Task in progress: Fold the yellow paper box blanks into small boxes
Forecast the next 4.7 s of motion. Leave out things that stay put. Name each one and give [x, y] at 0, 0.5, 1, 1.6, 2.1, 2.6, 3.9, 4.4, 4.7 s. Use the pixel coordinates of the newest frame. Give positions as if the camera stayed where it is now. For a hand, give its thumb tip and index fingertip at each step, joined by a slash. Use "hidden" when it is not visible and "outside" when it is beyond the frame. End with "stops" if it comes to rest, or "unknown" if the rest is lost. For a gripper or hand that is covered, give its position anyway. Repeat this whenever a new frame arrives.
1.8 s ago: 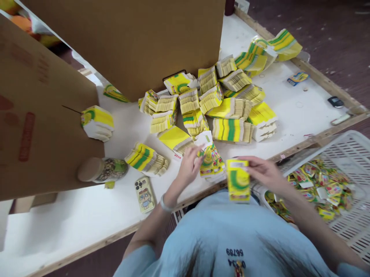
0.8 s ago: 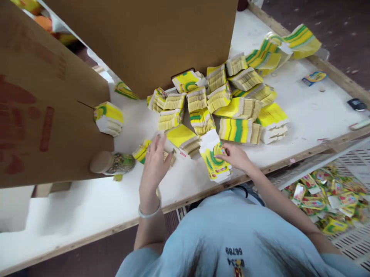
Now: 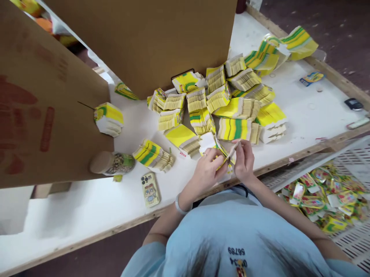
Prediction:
yellow paper box: [227, 158] [231, 160] [223, 162] [228, 184] [228, 185] hidden hidden hidden hidden
yellow paper box: hidden hidden hidden hidden [213, 152] [215, 155] [223, 157] [229, 185] [227, 182]
left hand: [228, 162]/[225, 168] [232, 175]/[221, 141] [227, 168]/[230, 163] [218, 176]/[221, 163] [223, 175]/[220, 159] [212, 137]/[206, 131] [219, 163]/[221, 161] [224, 182]/[225, 176] [224, 175]/[225, 169]
right hand: [235, 148]/[234, 147] [227, 162]/[220, 149] [232, 156]/[240, 146] [233, 175]/[231, 169] [229, 185]/[222, 166] unknown

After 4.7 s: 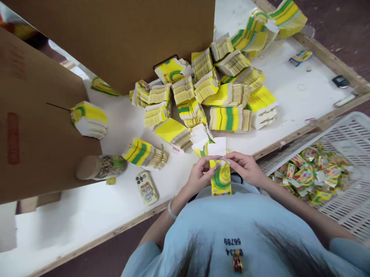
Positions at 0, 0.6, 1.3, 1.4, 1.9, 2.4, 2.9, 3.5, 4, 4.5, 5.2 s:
yellow paper box: [220, 174] [220, 178] [304, 173] hidden hidden hidden hidden hidden hidden hidden hidden
yellow paper box: hidden [205, 145] [208, 151] [206, 147] [200, 143] [212, 148] [212, 149] [213, 171] [211, 180] [212, 179] [309, 168]
left hand: [217, 167]/[218, 160] [215, 166]/[218, 155] [201, 131]/[196, 126] [200, 129]/[196, 131] [177, 126]/[179, 136] [225, 168]/[211, 135] [212, 152]/[213, 145] [208, 164]/[202, 151] [196, 170]/[199, 154] [205, 166]/[208, 154] [202, 133]/[195, 127]
right hand: [225, 161]/[221, 163] [220, 175]/[215, 160] [300, 159]/[295, 155] [302, 153]/[308, 141] [195, 148]/[198, 133] [213, 145]/[207, 138] [216, 143]/[217, 146] [215, 160]/[213, 152] [215, 172]/[207, 163] [214, 177]/[204, 162] [312, 153]/[312, 141]

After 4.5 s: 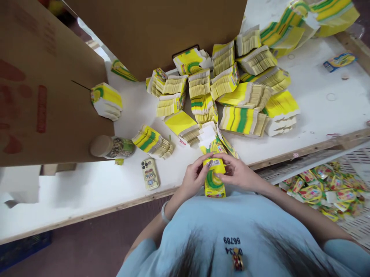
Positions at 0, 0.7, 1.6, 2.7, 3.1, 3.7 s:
yellow paper box: [214, 178] [321, 187] stops
yellow paper box: [212, 142] [214, 148] [229, 167] [227, 188] [220, 183] [218, 180]
left hand: [209, 164]/[214, 153] [211, 130]/[206, 123] [237, 182]/[223, 141] [224, 183]/[219, 163] unknown
right hand: [217, 177]/[209, 159] [328, 172]/[330, 159] [233, 154]/[226, 141] [231, 178]/[229, 170] [225, 181]/[221, 168] [221, 179]/[212, 162]

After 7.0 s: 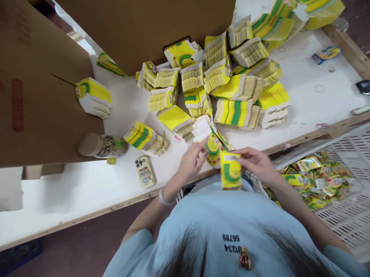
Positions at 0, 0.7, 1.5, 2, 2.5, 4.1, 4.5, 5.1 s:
yellow paper box: [231, 170] [314, 167] hidden hidden hidden hidden hidden hidden
yellow paper box: [210, 142] [207, 133] [212, 143] [213, 163] [216, 173] hidden hidden hidden
yellow paper box: hidden hidden hidden hidden [208, 139] [209, 142] [213, 143] [215, 166]
left hand: [207, 150]/[209, 140] [191, 126]/[191, 135] [214, 155]/[215, 136] [208, 159]/[198, 140] unknown
right hand: [244, 159]/[238, 154] [208, 141]/[212, 123] [219, 142]/[214, 137] [216, 159]/[218, 148] [220, 175]/[214, 162] [212, 143]/[210, 129] [224, 142]/[216, 131] [220, 159]/[218, 153]

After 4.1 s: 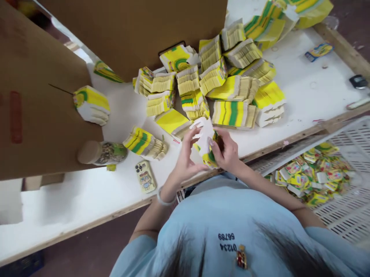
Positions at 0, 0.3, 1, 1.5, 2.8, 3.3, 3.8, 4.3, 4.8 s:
yellow paper box: [208, 145] [212, 145] [215, 168] [217, 177] hidden hidden hidden hidden hidden
yellow paper box: hidden hidden hidden [207, 140] [203, 131] [204, 139] [213, 145] [215, 151] [217, 171]
left hand: [209, 166]/[202, 133] [217, 162]/[216, 143] [210, 166]/[207, 151] [205, 162]/[214, 153] [192, 115]/[191, 123] [188, 128]/[187, 142] [221, 163]/[206, 130] [214, 155]/[215, 150] [209, 166]/[211, 160]
right hand: [210, 145]/[208, 132] [223, 144]/[214, 134] [220, 161]/[218, 155] [222, 172]/[217, 159] [261, 139]/[267, 122] [201, 144]/[201, 131] [218, 142]/[209, 131] [219, 145]/[221, 144] [220, 159]/[217, 160]

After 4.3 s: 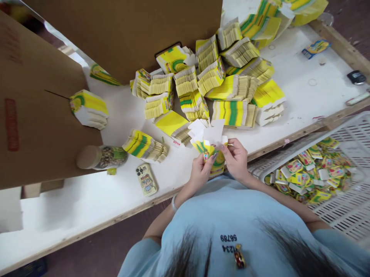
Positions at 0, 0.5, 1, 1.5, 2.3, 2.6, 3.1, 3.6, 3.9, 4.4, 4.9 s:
yellow paper box: [215, 152] [218, 172] [218, 176] [244, 170] hidden hidden hidden hidden hidden hidden hidden
yellow paper box: hidden hidden [207, 141] [207, 141] [211, 142] [209, 151] [216, 157] [221, 175] [222, 174] [228, 172] [301, 157]
left hand: [214, 156]/[215, 151] [210, 167]/[211, 161] [213, 164]/[215, 153] [208, 143]/[205, 129] [208, 147]/[185, 128] [222, 167]/[215, 142] [213, 162]/[203, 145] [209, 165]/[211, 148] [216, 165]/[214, 147] [211, 153]/[211, 139] [194, 118]/[191, 119]
right hand: [219, 145]/[221, 144] [220, 160]/[217, 160] [217, 175]/[210, 160] [254, 158]/[243, 153] [215, 141]/[215, 130] [219, 146]/[211, 136] [220, 154]/[225, 144] [226, 167]/[222, 154] [224, 172]/[216, 159] [239, 163]/[231, 155] [320, 149]/[317, 142]

